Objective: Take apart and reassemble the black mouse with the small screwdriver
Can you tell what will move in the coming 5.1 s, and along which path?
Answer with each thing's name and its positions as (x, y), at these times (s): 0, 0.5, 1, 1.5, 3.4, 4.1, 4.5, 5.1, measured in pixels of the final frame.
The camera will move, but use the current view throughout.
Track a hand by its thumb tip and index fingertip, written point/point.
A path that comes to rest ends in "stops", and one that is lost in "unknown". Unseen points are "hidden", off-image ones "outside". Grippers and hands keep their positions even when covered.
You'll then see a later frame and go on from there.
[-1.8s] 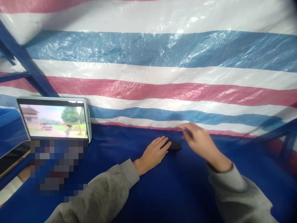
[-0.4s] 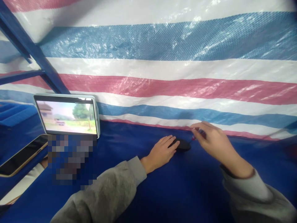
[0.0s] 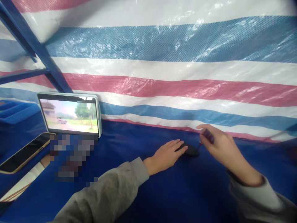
small red and clear screwdriver: (204, 139) (214, 140) (214, 145) (213, 145) (200, 140) (202, 139) (199, 139) (210, 145)
black mouse base: (188, 150) (191, 151) (192, 151) (191, 151) (182, 148) (183, 148) (183, 148) (189, 151)
black mouse top shell: (189, 154) (192, 155) (193, 155) (192, 155) (183, 151) (184, 152) (184, 152) (190, 155)
left hand: (179, 154)/(186, 146) (185, 155)/(192, 149) (181, 155)/(191, 150) (180, 155)/(191, 151) (178, 154)/(183, 148) (177, 154)/(183, 148) (177, 154)/(183, 148) (181, 157)/(188, 151)
right hand: (201, 134)/(196, 129) (210, 136)/(225, 128) (208, 145)/(224, 137) (210, 139)/(221, 132) (196, 137)/(195, 133) (199, 133)/(195, 133) (197, 133)/(194, 132) (206, 143)/(220, 136)

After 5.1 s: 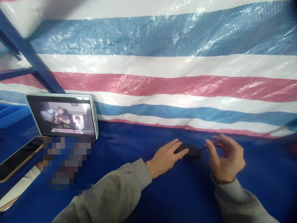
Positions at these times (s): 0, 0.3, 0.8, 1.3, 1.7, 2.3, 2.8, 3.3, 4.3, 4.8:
small red and clear screwdriver: (211, 144) (210, 141) (207, 136) (216, 136) (197, 152) (182, 163) (179, 160) (177, 161) stops
black mouse base: (189, 150) (187, 149) (185, 146) (185, 146) (180, 142) (177, 144) (177, 151) (177, 151) (179, 153) (180, 153)
black mouse top shell: (190, 154) (188, 152) (186, 150) (186, 150) (181, 145) (178, 143) (178, 146) (177, 146) (181, 147) (182, 140)
left hand: (181, 157)/(188, 150) (180, 155)/(186, 148) (179, 153)/(185, 146) (179, 153)/(185, 146) (174, 149)/(180, 140) (174, 142)/(175, 137) (172, 140)/(174, 138) (172, 141)/(174, 139) (178, 159)/(179, 138) (173, 141)/(174, 133)
right hand: (206, 142)/(221, 134) (206, 140)/(222, 131) (203, 138)/(221, 125) (211, 138)/(234, 128) (199, 149)/(204, 138) (183, 164)/(184, 165) (183, 163)/(180, 158) (185, 158)/(181, 153) (185, 151)/(184, 142) (188, 143)/(187, 136)

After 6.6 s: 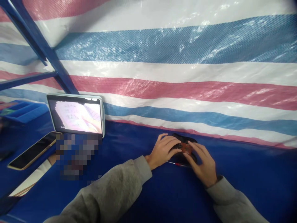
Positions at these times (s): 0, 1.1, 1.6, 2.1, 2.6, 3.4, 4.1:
right hand: (186, 153)/(187, 142) (188, 152)/(189, 142) (190, 151)/(189, 146) (192, 150)/(192, 149) (190, 152)/(189, 150) (190, 151)/(189, 150) (188, 152)/(191, 141)

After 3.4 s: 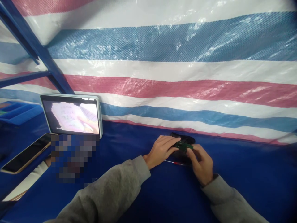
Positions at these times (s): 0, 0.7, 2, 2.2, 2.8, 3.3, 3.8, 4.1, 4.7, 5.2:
green and brown circuit board: (184, 147) (183, 145) (178, 152) stops
left hand: (179, 149)/(181, 140) (179, 148)/(180, 137) (174, 154)/(173, 148) (175, 155)/(174, 148) (178, 154)/(177, 148) (180, 155)/(178, 149) (179, 153)/(178, 147) (180, 154)/(178, 148) stops
right hand: (188, 150)/(187, 149) (187, 151)/(189, 140) (196, 149)/(188, 149) (196, 149)/(187, 149) (193, 149)/(186, 150) (193, 149)/(186, 151) (193, 149)/(186, 151) (192, 149)/(185, 150) (190, 149)/(188, 143) (192, 147)/(190, 144)

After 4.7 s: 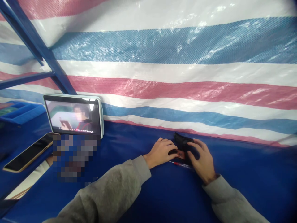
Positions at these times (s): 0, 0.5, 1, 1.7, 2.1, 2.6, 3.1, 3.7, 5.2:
black mouse base: (181, 158) (182, 158) (183, 157) (182, 158) (182, 157) (182, 158) (182, 158) (182, 158) (183, 152)
black mouse top shell: (186, 142) (184, 142) (187, 139) (183, 148) (183, 149) (183, 153) (183, 152) (183, 153) (183, 146)
left hand: (179, 155)/(177, 151) (180, 154)/(177, 150) (175, 146)/(178, 133) (182, 157)/(183, 141) (180, 156)/(181, 136) (177, 161)/(182, 140) (177, 160)/(181, 139) (176, 160)/(181, 140) (177, 148)/(178, 137)
right hand: (191, 150)/(189, 144) (192, 148)/(191, 145) (195, 148)/(197, 146) (191, 152)/(193, 141) (188, 156)/(186, 144) (185, 157)/(183, 146) (185, 158)/(182, 147) (185, 158)/(181, 147) (188, 152)/(187, 144)

